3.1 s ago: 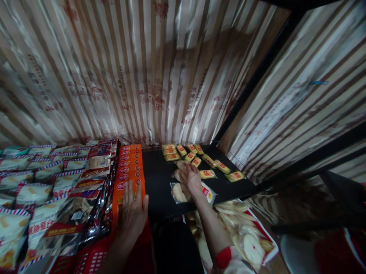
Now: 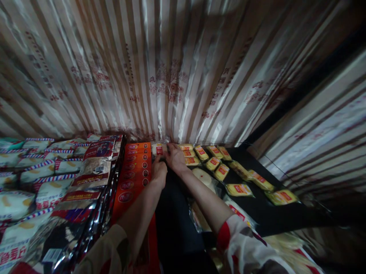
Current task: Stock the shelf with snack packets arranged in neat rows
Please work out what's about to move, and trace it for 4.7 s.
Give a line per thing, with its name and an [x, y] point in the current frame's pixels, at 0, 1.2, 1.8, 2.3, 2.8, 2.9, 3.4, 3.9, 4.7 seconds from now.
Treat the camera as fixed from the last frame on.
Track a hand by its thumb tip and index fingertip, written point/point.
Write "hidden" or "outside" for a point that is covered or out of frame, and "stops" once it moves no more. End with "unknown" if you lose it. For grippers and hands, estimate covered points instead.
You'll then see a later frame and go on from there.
round rice cracker packet: [200, 174] [205, 177] [191, 187] [169, 175] [165, 163] [164, 162] [160, 158] stops
round rice cracker packet: [209, 185] [209, 185] [209, 185] [209, 185] [209, 185] [209, 185] [209, 185] [209, 185] [205, 194]
left hand: [165, 163]/[163, 154] [190, 205]/[195, 198] [184, 183]/[181, 174] [168, 179]/[166, 180] [164, 181]/[163, 171] [164, 179]/[162, 168] [164, 172]/[162, 160] [164, 170]/[162, 158] [190, 197]/[195, 192]
right hand: [167, 151]/[166, 144] [211, 181]/[205, 174] [200, 181]/[193, 175] [178, 176]/[180, 172] [171, 159]/[170, 157] [170, 158]/[169, 156] [167, 155]/[167, 154] [167, 154]/[168, 153] [206, 200]/[202, 187]

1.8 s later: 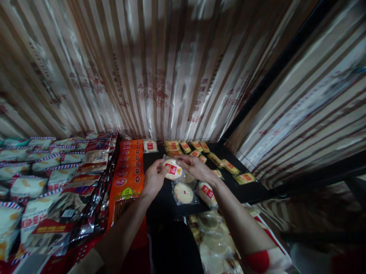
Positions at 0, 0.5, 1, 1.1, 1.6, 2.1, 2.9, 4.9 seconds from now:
round rice cracker packet: [172, 169] [156, 162] [154, 155] [153, 154] [150, 151] stops
round rice cracker packet: [188, 178] [188, 178] [188, 178] [188, 178] [188, 178] [188, 178] [182, 173] [151, 157]
left hand: [167, 167]/[165, 161] [155, 165]/[153, 165] [153, 168]/[152, 160] [152, 166]/[151, 158] [153, 162]/[152, 153] [153, 160]/[152, 151] [173, 179]/[177, 176] unknown
right hand: [176, 162]/[173, 160] [162, 162]/[165, 160] [160, 151]/[159, 150] [159, 151]/[158, 150] [156, 149]/[156, 148] [156, 148]/[157, 148] [185, 181]/[184, 173] [158, 156]/[159, 157]

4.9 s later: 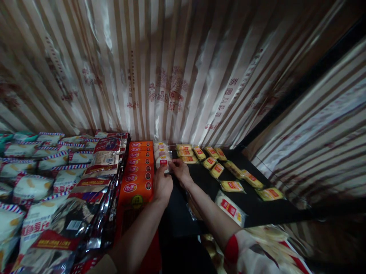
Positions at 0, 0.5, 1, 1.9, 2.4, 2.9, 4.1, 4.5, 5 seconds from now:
round rice cracker packet: [193, 209] [193, 209] [193, 209] [192, 202] [182, 194] [171, 178] [164, 171] [163, 168] [163, 168]
white rice cracker packet with red label: [230, 209] [230, 209] [230, 209] [230, 209] [230, 209] [230, 209] [230, 209] [225, 209] [218, 212]
right hand: [170, 162]/[170, 162] [170, 162]/[171, 163] [187, 174]/[183, 170] [205, 210]/[199, 195] [196, 191]/[193, 185] [178, 174]/[178, 174] [185, 177]/[182, 172] [237, 218]/[241, 210] [229, 217]/[234, 200]

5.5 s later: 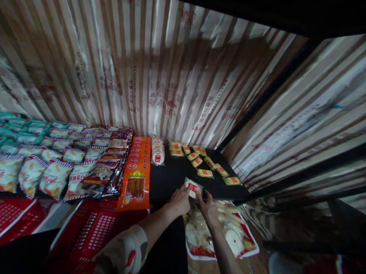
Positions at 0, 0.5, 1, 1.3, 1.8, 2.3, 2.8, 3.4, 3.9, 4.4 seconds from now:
white rice cracker packet with red label: [193, 188] [184, 183] [159, 164] stops
left hand: [188, 202]/[191, 189] [182, 190]/[180, 178] [162, 181]/[161, 169] [162, 178]/[160, 167] [162, 179]/[161, 168] [161, 183]/[163, 176] [158, 201]/[160, 193] [192, 235]/[192, 223] [207, 261]/[206, 242] outside/[217, 265]
right hand: [199, 193]/[205, 192] [189, 181]/[189, 176] [163, 160]/[162, 158] [163, 158]/[161, 156] [163, 158]/[165, 156] [166, 169]/[166, 165] [165, 186]/[162, 183] [207, 216]/[199, 211] [212, 237]/[206, 227] [218, 238]/[215, 243]

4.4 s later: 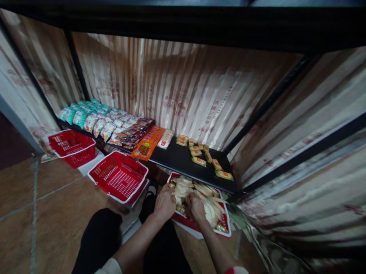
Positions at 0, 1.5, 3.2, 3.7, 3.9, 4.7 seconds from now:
white rice cracker packet with red label: hidden [186, 194] [196, 212] [190, 210] [190, 214] [183, 212]
red basket of snack packets: [197, 203] [197, 203] [197, 203] [197, 203] [197, 203] [184, 200]
left hand: [172, 198]/[176, 193] [174, 194]/[179, 191] [190, 209]/[191, 207] [183, 210]/[186, 205] [181, 213]/[183, 209] unknown
right hand: [190, 198]/[187, 202] [197, 190]/[197, 193] [202, 204]/[204, 213] [197, 205]/[198, 212] [197, 208]/[198, 215] [191, 207]/[190, 214]

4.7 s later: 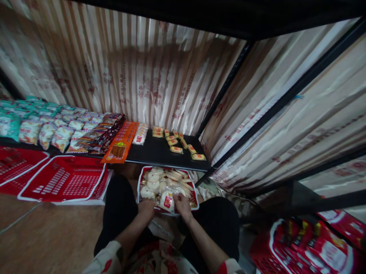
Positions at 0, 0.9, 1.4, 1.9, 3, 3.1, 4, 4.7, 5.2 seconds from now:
white rice cracker packet with red label: [168, 201] [157, 206] [155, 203] hidden [152, 188] [150, 190] [145, 154] [139, 142] [139, 141]
red basket of snack packets: [168, 189] [164, 189] [163, 188] [157, 188] [153, 187] stops
right hand: [174, 194]/[174, 200] [161, 194]/[164, 202] [159, 194]/[162, 202] unknown

